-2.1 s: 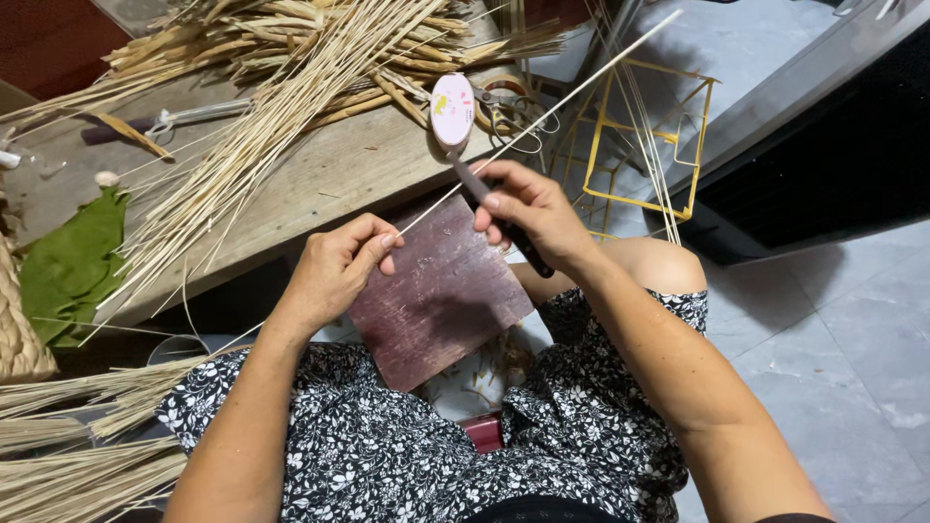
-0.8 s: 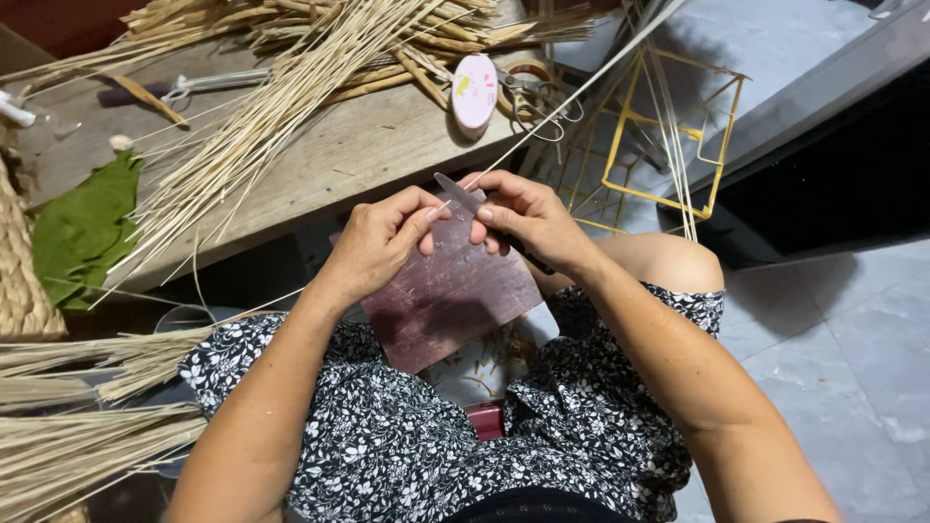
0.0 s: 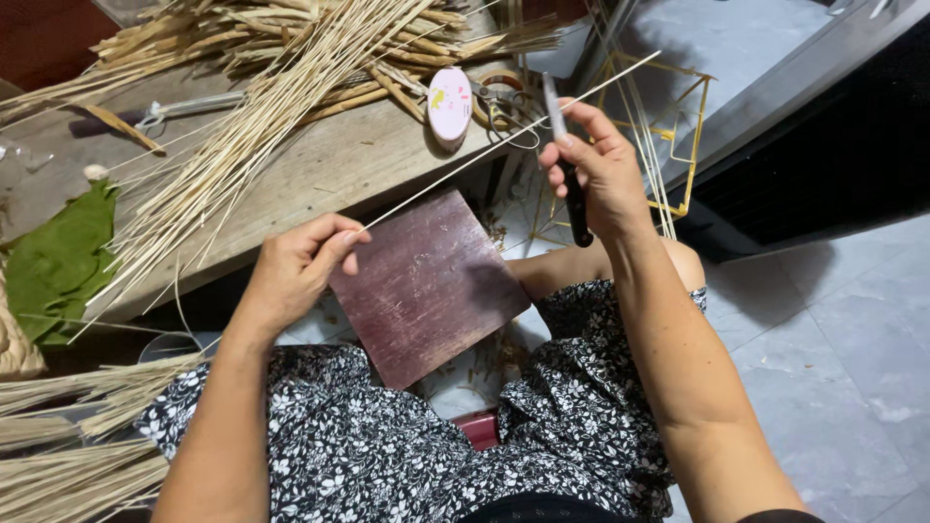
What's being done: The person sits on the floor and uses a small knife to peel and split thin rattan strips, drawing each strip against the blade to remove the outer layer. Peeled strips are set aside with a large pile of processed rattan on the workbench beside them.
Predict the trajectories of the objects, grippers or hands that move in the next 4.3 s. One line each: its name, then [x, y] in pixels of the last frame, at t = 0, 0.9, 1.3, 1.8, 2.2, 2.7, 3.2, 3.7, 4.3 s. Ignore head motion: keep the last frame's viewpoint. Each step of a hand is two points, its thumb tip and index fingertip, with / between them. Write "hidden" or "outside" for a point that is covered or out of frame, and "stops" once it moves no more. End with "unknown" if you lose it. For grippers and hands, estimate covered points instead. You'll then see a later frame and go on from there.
small black-handled knife: [565, 160] [443, 240] [465, 216] [549, 165] [619, 142] [455, 232] [514, 187] [596, 152] [476, 225]
long pale rattan strip: [417, 198] [435, 197] [440, 189] [381, 212] [320, 208] [440, 195] [409, 202] [335, 217] [429, 205]
left hand: [354, 235]/[364, 238] [401, 222]/[411, 222] [411, 215]/[419, 218] [353, 230]/[363, 232] [299, 221]/[310, 217] [409, 217]/[415, 211] [385, 215]/[394, 213] [326, 226]/[333, 221] [409, 220]/[416, 216]
right hand: [563, 138]/[558, 105] [436, 230]/[413, 205] [458, 207]/[439, 182] [546, 142]/[538, 116] [623, 110]/[625, 84] [449, 224]/[425, 199] [509, 169]/[496, 143] [600, 124]/[595, 103] [463, 211]/[445, 188]

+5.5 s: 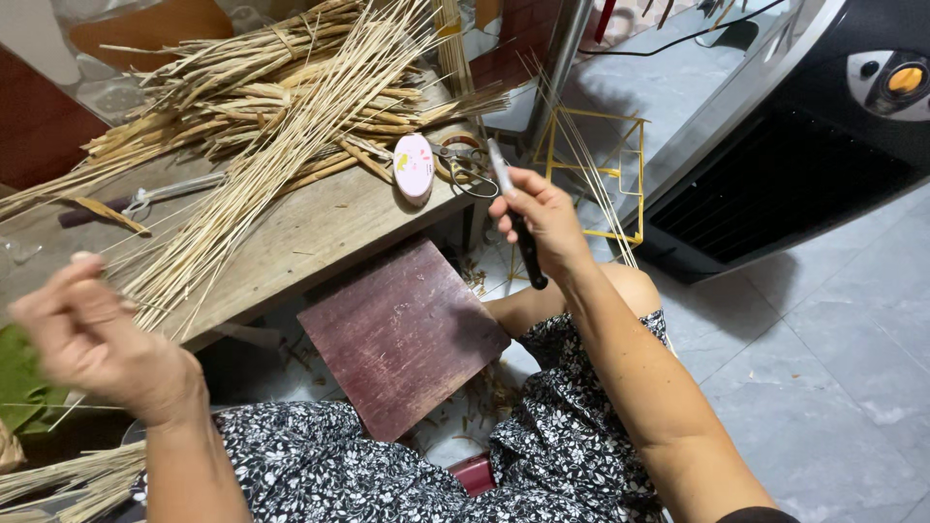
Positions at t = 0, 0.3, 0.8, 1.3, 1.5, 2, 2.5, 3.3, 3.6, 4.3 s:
small black-handled knife: [514, 214] [485, 252] [458, 260] [466, 252] [467, 247] [475, 247] [548, 202] [468, 265] [477, 267] [600, 178]
long pale rattan strip: [109, 266] [111, 248] [332, 237] [403, 227] [421, 233] [399, 252] [346, 266] [390, 243] [465, 233] [406, 232]
left hand: [84, 274]/[106, 274] [85, 253]/[96, 254] [360, 235]/[366, 229] [372, 251]/[366, 230] [389, 258]/[390, 248] [374, 269]/[375, 263] [315, 282]/[316, 275] [354, 274]/[355, 268] [423, 262]/[421, 258] [366, 255]/[366, 253]
right hand: [510, 190]/[500, 172] [474, 239]/[452, 228] [449, 249]/[430, 214] [459, 237]/[441, 213] [459, 230]/[441, 209] [466, 230]/[451, 210] [545, 176]/[539, 156] [459, 250]/[440, 218] [469, 253]/[452, 235] [583, 164]/[580, 150]

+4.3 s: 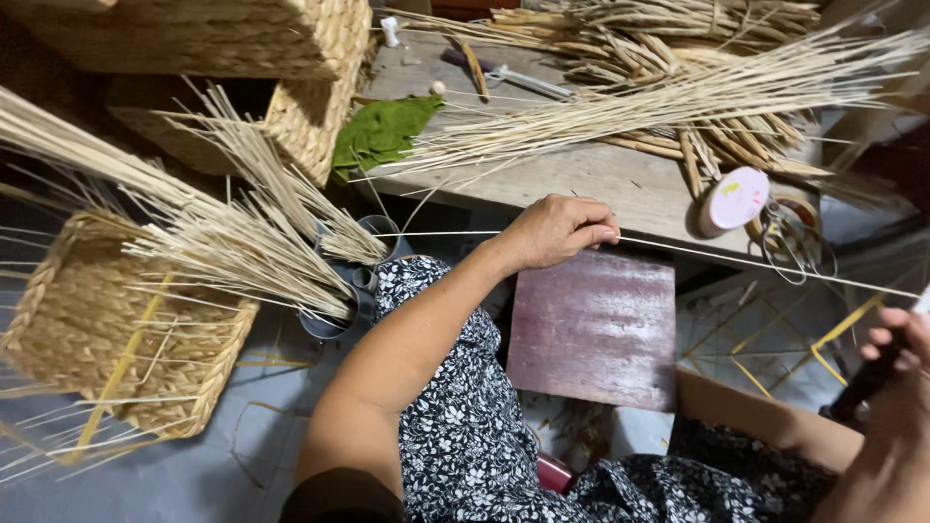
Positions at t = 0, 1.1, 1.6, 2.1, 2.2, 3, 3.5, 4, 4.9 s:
small black-handled knife: [894, 352] [735, 318] [812, 323] [867, 339] [875, 352] [762, 315] [820, 329] outside [750, 313]
long pale rattan strip: [647, 243] [701, 271] [665, 261] [600, 246] [596, 246] [717, 273] [653, 261] [600, 216] [670, 265]
left hand: [612, 235]/[610, 234] [685, 272]/[683, 266] [609, 255]/[610, 252] [545, 234]/[548, 234] [543, 234]/[544, 234] [701, 273]/[696, 274] [610, 252]/[609, 256] [540, 213]/[543, 219] [592, 257]/[594, 261]
right hand: [887, 323]/[897, 308] [743, 297]/[742, 271] [827, 303]/[831, 274] [897, 320]/[899, 295] [920, 333]/[929, 310] [769, 301]/[768, 284] [838, 310]/[844, 282] outside [761, 294]/[759, 268]

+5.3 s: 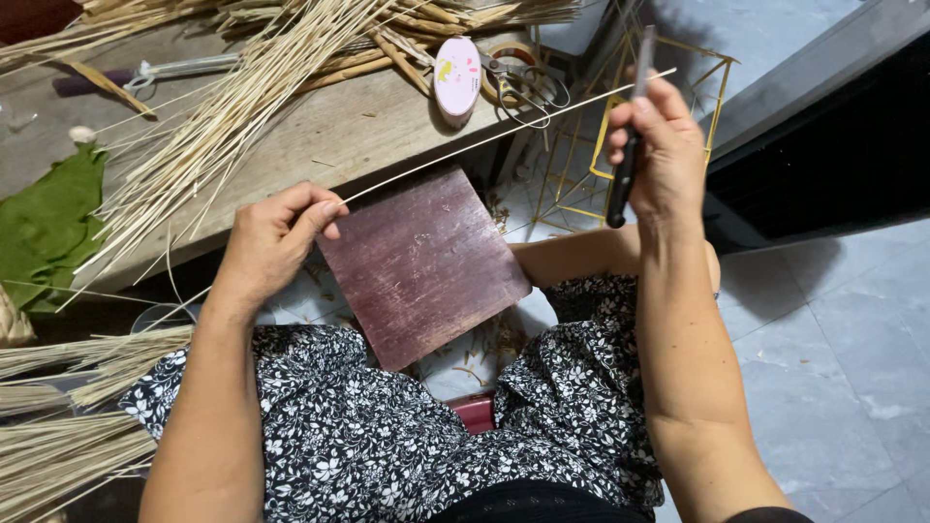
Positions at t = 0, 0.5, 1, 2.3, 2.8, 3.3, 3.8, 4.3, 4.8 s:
small black-handled knife: [632, 128] [512, 198] [503, 194] [622, 138] [616, 139] [521, 182] [632, 137] [475, 220] [531, 177]
long pale rattan strip: [400, 176] [429, 160] [467, 167] [384, 184] [363, 149] [433, 181] [350, 181] [448, 167] [436, 171]
left hand: [332, 203]/[340, 208] [387, 194]/[392, 191] [416, 199]/[418, 198] [328, 207]/[335, 205] [309, 193]/[315, 192] [388, 208]/[389, 206] [286, 204]/[292, 202] [410, 190]/[414, 187] [395, 191]/[399, 192]
right hand: [640, 99]/[640, 72] [510, 174]/[494, 134] [497, 176]/[480, 152] [627, 106]/[620, 81] [620, 108]/[620, 72] [515, 158]/[502, 136] [644, 106]/[643, 86] [468, 205]/[448, 173] [528, 153]/[515, 137]

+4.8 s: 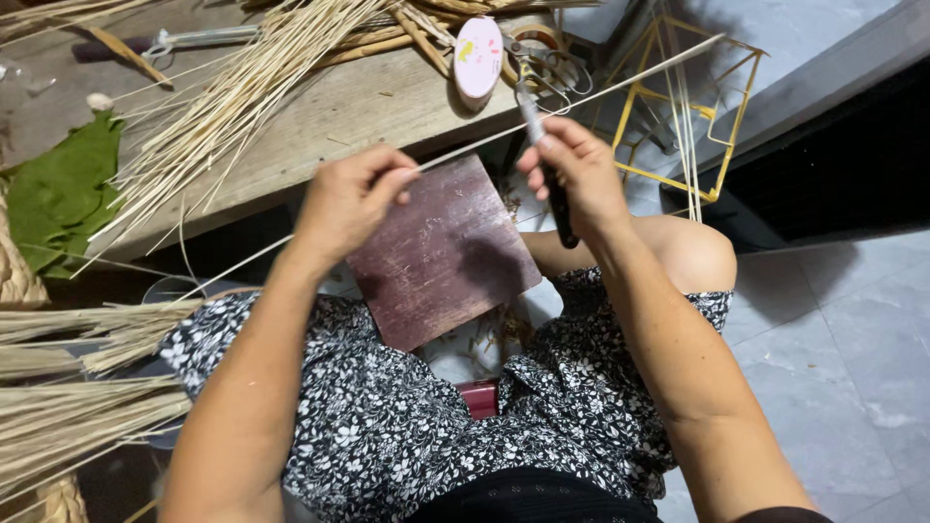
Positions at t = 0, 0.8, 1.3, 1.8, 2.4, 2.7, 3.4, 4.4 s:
small black-handled knife: [546, 166] [547, 186] [751, 137] [735, 164] [704, 129] [560, 181] [571, 180] [568, 174]
long pale rattan strip: [450, 155] [451, 172] [702, 105] [708, 139] hidden hidden hidden hidden
thin pale rattan strip: hidden hidden hidden hidden hidden hidden [272, 93] [252, 73]
left hand: [409, 174]/[413, 175] [451, 178]/[451, 170] [369, 131]/[369, 104] [361, 139]/[365, 127] [280, 100]/[280, 88] [285, 106]/[287, 104] [277, 95]/[274, 94] [252, 75]/[250, 68]
right hand: [544, 141]/[532, 124] [523, 186]/[527, 156] [725, 138]/[735, 125] [712, 162]/[724, 158] [699, 95]/[680, 79] [538, 169]/[526, 152] [552, 167]/[537, 154] [551, 154]/[538, 154]

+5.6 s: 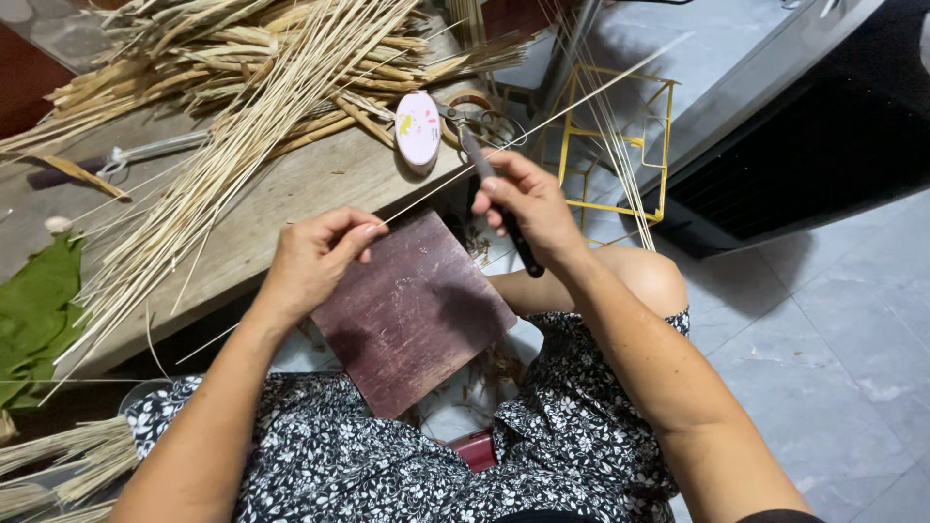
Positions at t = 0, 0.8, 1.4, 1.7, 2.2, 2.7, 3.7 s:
small black-handled knife: [500, 200] [615, 144] [501, 211] [543, 173] [600, 143] [455, 245] [602, 144]
thin pale rattan strip: [433, 192] [295, 192] [450, 201] [425, 186] [273, 207] [438, 211] [332, 215]
left hand: [373, 230]/[381, 230] [261, 214]/[269, 212] [430, 215]/[435, 221] [368, 224]/[374, 228] [251, 230]/[263, 233] [396, 244]/[406, 247] [274, 243]/[284, 243]
right hand: [488, 181]/[477, 163] [617, 106]/[613, 81] [487, 195]/[473, 174] [531, 151]/[524, 129] [599, 110]/[595, 87] [437, 235]/[417, 215] [603, 114]/[603, 94]

